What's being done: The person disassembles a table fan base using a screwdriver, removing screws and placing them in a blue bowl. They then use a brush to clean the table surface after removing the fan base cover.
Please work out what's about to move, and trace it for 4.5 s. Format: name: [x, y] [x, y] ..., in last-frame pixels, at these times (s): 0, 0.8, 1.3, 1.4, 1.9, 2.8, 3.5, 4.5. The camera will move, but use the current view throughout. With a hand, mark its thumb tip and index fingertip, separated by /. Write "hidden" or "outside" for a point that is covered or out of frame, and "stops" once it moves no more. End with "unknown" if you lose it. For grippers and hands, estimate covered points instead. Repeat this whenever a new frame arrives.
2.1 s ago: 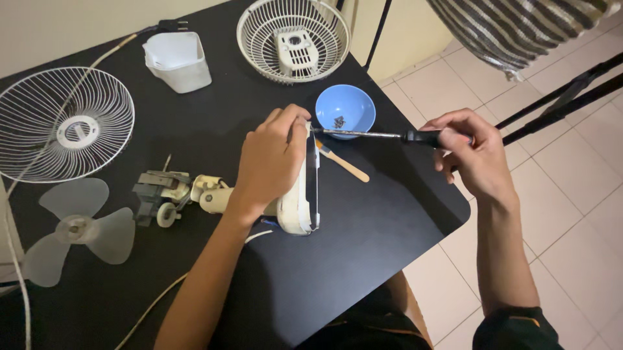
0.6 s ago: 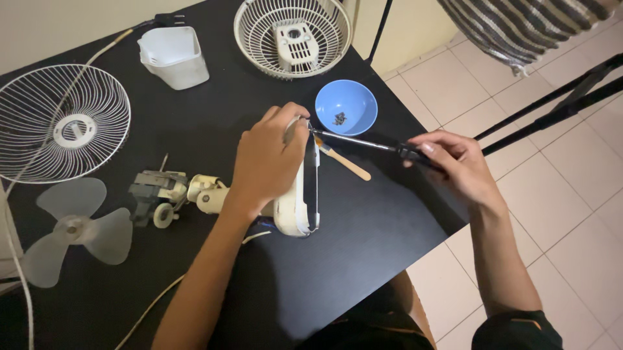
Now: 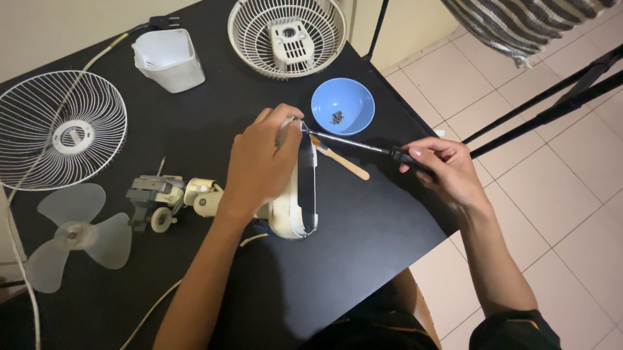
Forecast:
black and red screwdriver: [387, 153] [393, 152] [407, 148] [408, 145] [414, 140] [443, 119] [434, 129] [386, 171]
cream fan base with neck and motor: [280, 192] [279, 194] [279, 190] [279, 190] [279, 190] [279, 190] [300, 177] [270, 191]
small metal screw: [307, 131] [310, 127] [327, 120] [330, 115] [348, 111] hidden hidden hidden
left hand: [296, 124]/[300, 118] [295, 124]/[299, 119] [315, 111]/[315, 92] [327, 108]/[329, 86] [334, 105]/[341, 88] [346, 98]/[336, 88] [327, 129]/[326, 98] [308, 172]/[284, 121]
right hand: [413, 149]/[405, 151] [420, 149]/[410, 151] [435, 147]/[425, 149] [437, 144]/[427, 147] [442, 141]/[433, 142] [471, 130]/[460, 132] [443, 154]/[450, 140] [405, 187]/[405, 173]

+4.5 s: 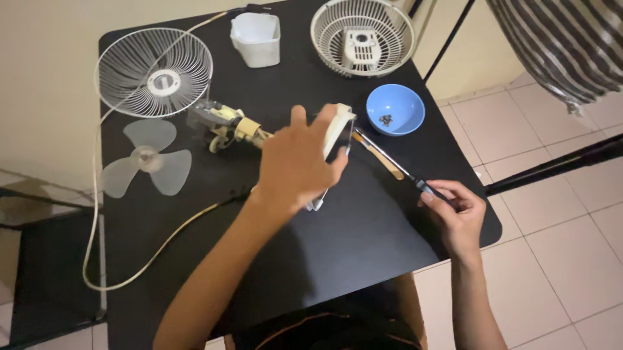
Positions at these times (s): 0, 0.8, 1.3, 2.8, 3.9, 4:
black and red screwdriver: [411, 178] [405, 178] [404, 180] [417, 162] [419, 167] [420, 168]
left hand: [342, 152]/[333, 102] [344, 113]/[344, 108] [343, 113]/[343, 109] [338, 136]/[337, 129] [348, 130]/[347, 111] [348, 131]/[347, 111]
right hand: [426, 196]/[429, 184] [421, 194]/[421, 184] [419, 200]/[425, 186] [445, 162]/[442, 185] [463, 159]/[440, 171] [461, 164]/[444, 172]

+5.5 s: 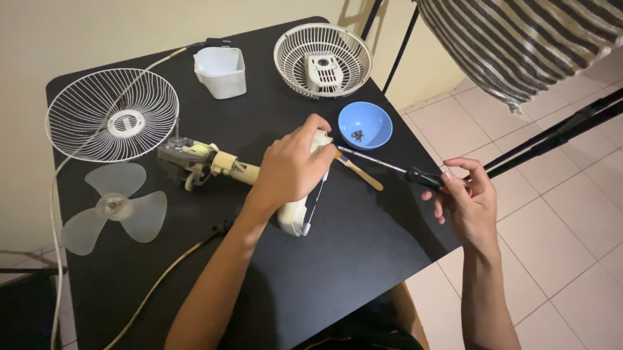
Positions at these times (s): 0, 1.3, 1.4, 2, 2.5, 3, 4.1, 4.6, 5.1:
black and red screwdriver: [404, 172] [407, 170] [407, 169] [406, 171] [405, 174] [408, 171] [401, 174] [402, 173] [395, 181]
right hand: [448, 173]/[447, 163] [451, 181]/[446, 165] [448, 186]/[449, 166] [432, 188]/[443, 176] [442, 176]/[442, 168] [430, 186]/[439, 173] [449, 171]/[433, 173] [430, 178]/[435, 174] [432, 190]/[436, 182]

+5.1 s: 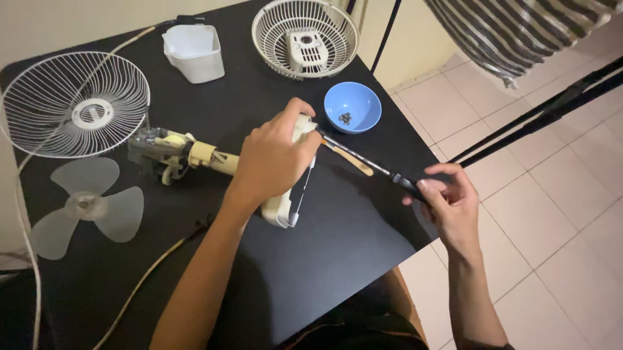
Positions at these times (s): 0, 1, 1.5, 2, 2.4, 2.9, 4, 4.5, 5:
black and red screwdriver: [386, 173] [397, 162] [396, 163] [393, 166] [390, 167] stops
left hand: [314, 138]/[309, 118] [316, 138]/[309, 116] [318, 137]/[310, 116] [318, 140]/[309, 118] [316, 140]/[307, 118] [312, 140]/[308, 120] [301, 132]/[305, 119] [308, 133]/[307, 124] [308, 133]/[306, 124]
right hand: [424, 182]/[429, 173] [432, 186]/[445, 161] [447, 165]/[442, 152] [437, 178]/[435, 164] [441, 175]/[446, 159] [440, 175]/[432, 168] [434, 166]/[439, 146] [438, 172]/[431, 160] [426, 185]/[432, 160]

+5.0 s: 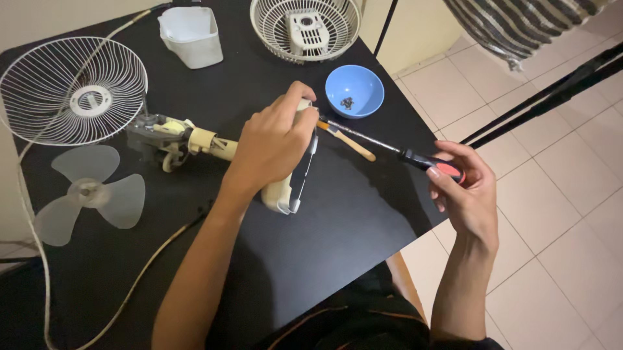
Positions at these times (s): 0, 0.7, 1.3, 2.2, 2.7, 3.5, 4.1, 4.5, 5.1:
black and red screwdriver: [393, 150] [390, 162] [391, 162] [389, 162] [384, 163] [393, 165] [417, 140] [413, 115] [409, 116]
cream fan base with neck and motor: [280, 158] [280, 166] [279, 161] [279, 161] [279, 162] [280, 163] [267, 160] [258, 167] [258, 167]
small metal screw: hidden hidden hidden hidden hidden [324, 119] [349, 99] [348, 85] [344, 88]
left hand: [311, 118]/[309, 108] [310, 121]/[310, 111] [312, 116]/[311, 106] [314, 113]/[315, 100] [314, 113]/[318, 103] [315, 109]/[319, 102] [317, 91]/[311, 93] [320, 92]/[316, 97] [342, 80]/[343, 77]
right hand: [433, 172]/[440, 146] [422, 177]/[428, 150] [430, 170]/[426, 155] [424, 170]/[410, 166] [420, 171]/[407, 168] [426, 174]/[412, 173] [456, 148]/[443, 147] [448, 115]/[435, 118] [442, 115]/[430, 118]

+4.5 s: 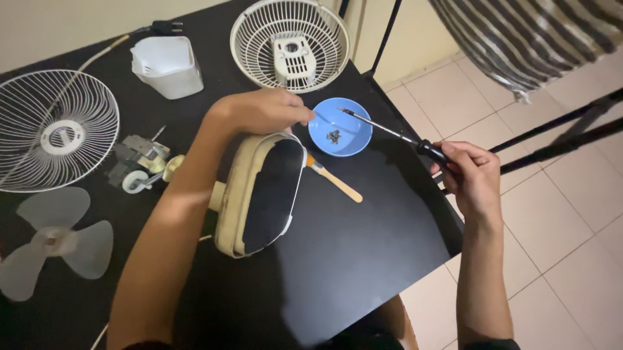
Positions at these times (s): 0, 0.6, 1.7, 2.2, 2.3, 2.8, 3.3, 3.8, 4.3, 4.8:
black and red screwdriver: [412, 142] [408, 142] [420, 134] [415, 113] [393, 122] [347, 135] [329, 139] [360, 141] [363, 152] [356, 145]
cream fan base with neck and motor: [245, 194] [245, 194] [245, 194] [266, 171] [265, 173] [263, 178] [258, 182] [269, 179] [269, 178] [269, 171]
left hand: [309, 120]/[307, 122] [333, 108]/[335, 102] [333, 102]/[336, 96] [307, 179]/[278, 111] [296, 198]/[264, 135] [258, 235]/[242, 184] [241, 245]/[228, 206] [243, 265]/[231, 209] [244, 269]/[228, 203] [258, 254]/[238, 202]
right hand: [449, 144]/[436, 146] [443, 142]/[430, 144] [451, 138]/[439, 139] [427, 139]/[416, 125] [405, 153]/[391, 139] [346, 162]/[354, 170] [305, 173]/[325, 173] [315, 176]/[338, 178] [316, 178]/[339, 182] [327, 170]/[342, 175]

